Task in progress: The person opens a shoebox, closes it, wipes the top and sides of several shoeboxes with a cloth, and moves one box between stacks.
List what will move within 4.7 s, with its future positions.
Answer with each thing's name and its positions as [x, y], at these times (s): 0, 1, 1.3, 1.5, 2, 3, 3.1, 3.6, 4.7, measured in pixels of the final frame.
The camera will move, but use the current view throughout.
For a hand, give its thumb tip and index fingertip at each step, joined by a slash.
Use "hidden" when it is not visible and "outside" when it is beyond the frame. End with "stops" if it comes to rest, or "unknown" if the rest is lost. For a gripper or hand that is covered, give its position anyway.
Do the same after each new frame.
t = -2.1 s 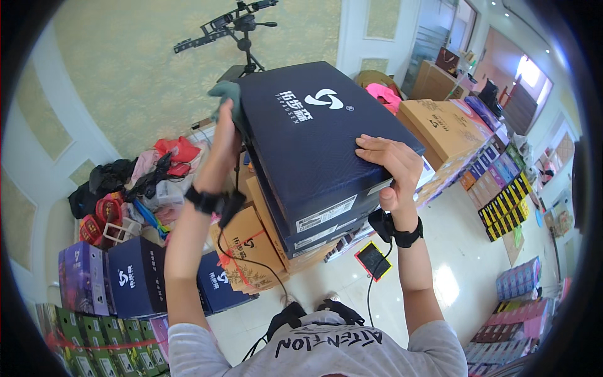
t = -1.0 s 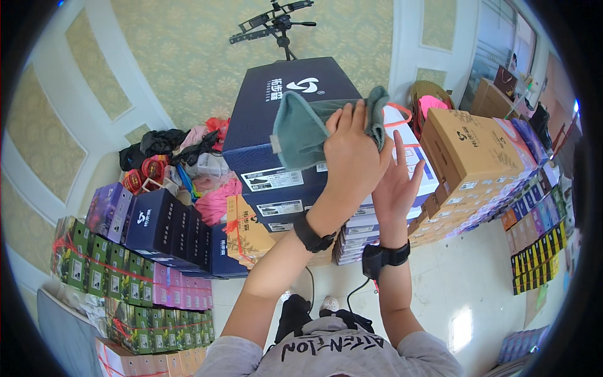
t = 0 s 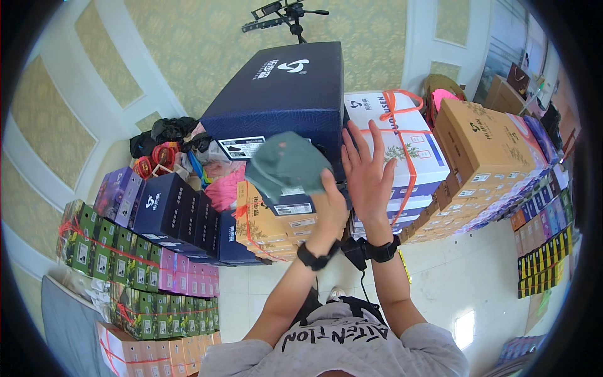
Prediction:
green cleaning cloth: [287, 165] [181, 117] [239, 102] [231, 100] [230, 64] [325, 42] [315, 43] [245, 92] [164, 116]
left hand: [324, 170]/[315, 157] [139, 127]/[163, 101] [235, 111]/[235, 95] [227, 98]/[231, 101] [234, 26]/[234, 35] [329, 44]/[333, 46] [331, 42]/[325, 56] [231, 115]/[264, 107] [149, 89]/[174, 90]
right hand: [402, 155]/[374, 120] [417, 176]/[368, 151] [302, 193]/[295, 151] [260, 160]/[253, 116] [250, 143]/[249, 114] [242, 154]/[243, 123] [245, 150]/[248, 121] [242, 160]/[248, 127] [230, 160]/[232, 114]

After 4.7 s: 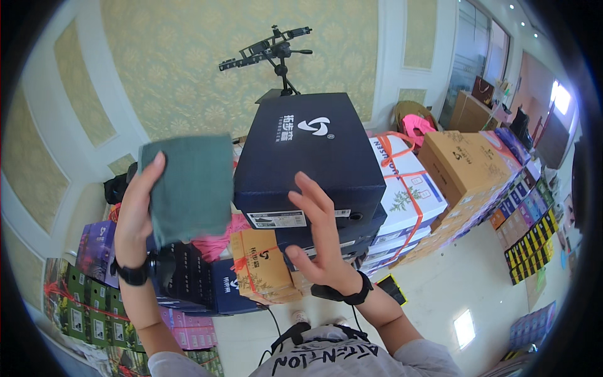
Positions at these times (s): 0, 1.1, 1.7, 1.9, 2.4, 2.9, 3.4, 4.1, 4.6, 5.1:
green cleaning cloth: [188, 187] [365, 157] [365, 152] [396, 199] [401, 212] [411, 214] [340, 261] [355, 333] [322, 350] [328, 367]
left hand: [168, 152]/[194, 153] [326, 190]/[310, 150] [318, 200]/[313, 153] [321, 196]/[309, 139] [215, 217]/[227, 189] [276, 248]/[266, 214] [244, 331]/[235, 327] [209, 331]/[213, 325] [135, 372]/[129, 370] outside
right hand: [290, 241]/[291, 193] [379, 138]/[353, 136] [359, 127]/[338, 136] [411, 171]/[379, 171] [428, 214]/[413, 196] [435, 197]/[425, 181] [360, 260]/[346, 240] [357, 322]/[352, 325] [330, 341]/[326, 341] [336, 359]/[333, 359]

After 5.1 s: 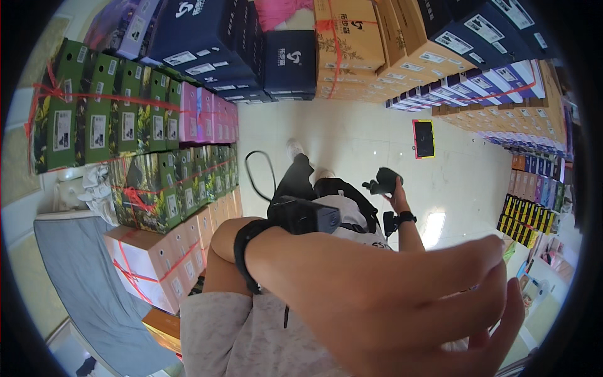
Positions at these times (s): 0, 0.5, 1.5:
green cleaning cloth: [383, 181] [388, 222] [342, 235]
left hand: [475, 305]/[481, 304] [329, 199]/[330, 188] [225, 232]/[230, 230]
right hand: [398, 174]/[388, 174] [402, 218]/[395, 215] [354, 233]/[350, 227]

